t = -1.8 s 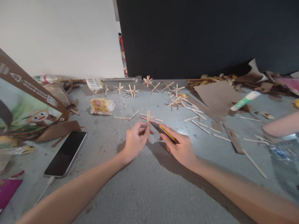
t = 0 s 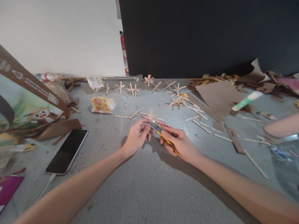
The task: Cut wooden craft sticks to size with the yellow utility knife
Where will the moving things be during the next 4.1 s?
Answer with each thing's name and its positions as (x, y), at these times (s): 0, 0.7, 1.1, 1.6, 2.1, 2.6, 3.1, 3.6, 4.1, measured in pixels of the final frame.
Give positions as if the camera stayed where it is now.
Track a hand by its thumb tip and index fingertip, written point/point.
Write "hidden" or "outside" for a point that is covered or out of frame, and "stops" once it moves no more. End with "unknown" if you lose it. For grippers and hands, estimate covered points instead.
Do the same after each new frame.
yellow utility knife: (165, 138) (172, 135) (170, 136) (172, 134) (171, 134) (171, 134) (171, 135) (172, 133) (175, 132)
wooden craft stick: (150, 118) (161, 130) (160, 131) (155, 121) (160, 133) (157, 131) stops
left hand: (153, 124)/(152, 125) (159, 135)/(161, 133) (160, 136)/(160, 136) (156, 126)/(155, 128) (158, 136)/(162, 139) (157, 127)/(155, 132) (160, 129)/(155, 132) (159, 129)/(156, 131) (156, 129)/(157, 135)
right hand: (161, 131)/(154, 127) (162, 134)/(163, 134) (163, 135)/(161, 133) (162, 131)/(165, 136) (161, 131)/(165, 132) (162, 131)/(164, 134) (162, 133)/(163, 134) (164, 130)/(164, 133) (165, 129)/(168, 129)

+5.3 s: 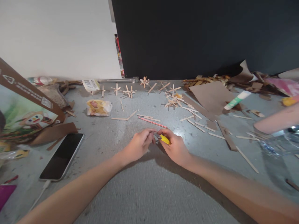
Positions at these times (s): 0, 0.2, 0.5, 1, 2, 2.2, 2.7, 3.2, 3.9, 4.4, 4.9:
yellow utility knife: (164, 139) (166, 139) (171, 137) (170, 135) (172, 133) (169, 135) (171, 135) (169, 139) (159, 130) stops
wooden craft stick: (156, 134) (154, 125) (155, 124) (157, 135) (155, 133) (155, 134) (157, 134) (159, 134) (143, 121) (146, 121) (146, 123)
left hand: (153, 134)/(157, 134) (149, 128)/(152, 128) (148, 126)/(150, 128) (154, 135)/(156, 137) (152, 132)/(151, 138) (154, 132)/(153, 138) (153, 129)/(152, 132) (160, 135)/(157, 139) (149, 124)/(148, 133) (150, 127)/(149, 134) (147, 127)/(149, 135)
right hand: (159, 138)/(157, 136) (159, 138)/(158, 136) (160, 132)/(161, 135) (156, 134)/(162, 137) (157, 133)/(160, 138) (156, 135)/(158, 137) (159, 132)/(162, 141) (158, 135)/(162, 144) (161, 135)/(154, 126) stops

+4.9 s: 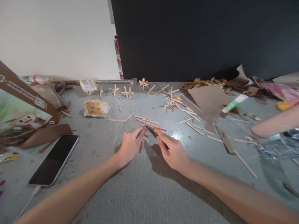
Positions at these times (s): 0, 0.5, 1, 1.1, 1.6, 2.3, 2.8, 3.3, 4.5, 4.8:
yellow utility knife: (156, 134) (155, 136) (157, 139) (159, 137) (166, 138) (164, 136) (167, 133) (167, 135) (162, 133) (161, 133)
wooden craft stick: (144, 125) (143, 124) (142, 124) (142, 122) (154, 131) (151, 130) (154, 131) (155, 137) (142, 125) (143, 125)
left hand: (145, 129)/(147, 138) (145, 130)/(147, 138) (145, 129)/(146, 137) (146, 128)/(146, 136) (156, 141)/(152, 148) (156, 135)/(151, 143) (156, 137)/(153, 146) (154, 141)/(152, 148) (146, 125)/(146, 133) (146, 126)/(146, 132)
right hand: (159, 140)/(151, 128) (156, 139)/(149, 132) (157, 138)/(149, 133) (160, 135)/(153, 135) (156, 136)/(155, 136) (157, 134)/(156, 134) (158, 131)/(158, 136) (157, 132)/(162, 141) (161, 135)/(155, 128) (159, 137)/(153, 127)

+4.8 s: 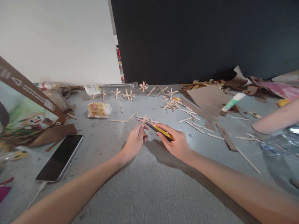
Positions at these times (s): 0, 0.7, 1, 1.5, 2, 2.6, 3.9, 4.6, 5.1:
yellow utility knife: (162, 131) (160, 131) (160, 131) (151, 136) (158, 140) stops
wooden craft stick: (143, 123) (144, 122) (144, 122) (131, 120) (133, 118) (137, 119) (145, 122) (145, 123) (147, 124)
thin wooden craft stick: (153, 121) (153, 121) (153, 121) (153, 121) (149, 119) (150, 122) (149, 126) stops
left hand: (146, 125)/(147, 131) (146, 125)/(147, 132) (146, 125)/(147, 132) (137, 122)/(138, 124) (138, 120)/(135, 125) (143, 124)/(139, 120) (144, 130)/(148, 124) (145, 132)/(148, 124) (144, 134)/(150, 125)
right hand: (159, 134)/(153, 125) (159, 133)/(152, 125) (160, 133)/(152, 125) (150, 138)/(149, 136) (149, 121)/(152, 124) (153, 122)/(152, 123) (151, 128)/(159, 135) (148, 127)/(151, 138) (150, 130)/(156, 139)

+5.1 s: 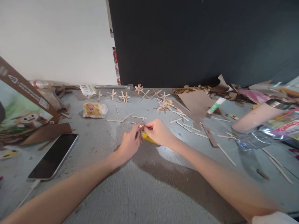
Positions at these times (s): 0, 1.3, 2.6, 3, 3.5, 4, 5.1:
yellow utility knife: (149, 139) (149, 139) (167, 143) (160, 143) (157, 146) (157, 145) (155, 142)
wooden craft stick: (142, 124) (135, 121) (139, 143) (143, 143) (148, 146) stops
thin wooden craft stick: (143, 126) (156, 118) (164, 120) stops
left hand: (139, 134)/(144, 125) (141, 124)/(137, 116) (143, 150)/(144, 138) (150, 151)/(145, 136) (154, 156)/(151, 140) (153, 156)/(151, 140) (151, 155)/(152, 141)
right hand: (144, 129)/(149, 137) (158, 119)/(158, 124) (168, 146)/(169, 149) (162, 146)/(170, 150) (160, 149)/(166, 150) (161, 147)/(165, 148) (159, 145)/(165, 147)

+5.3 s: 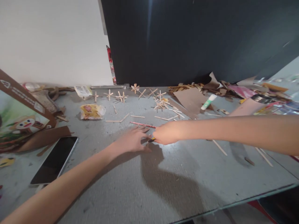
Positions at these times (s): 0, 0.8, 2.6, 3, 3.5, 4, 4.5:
yellow utility knife: (153, 139) (160, 143) hidden (161, 138) (161, 135) stops
wooden craft stick: (148, 141) (149, 143) (149, 141) (147, 136) (147, 127) (149, 131) (150, 131)
left hand: (150, 153)/(151, 144) (152, 152)/(152, 139) (151, 152)/(152, 135) (149, 146)/(150, 130) (152, 136)/(150, 130) (152, 136)/(148, 145) (151, 136)/(149, 145)

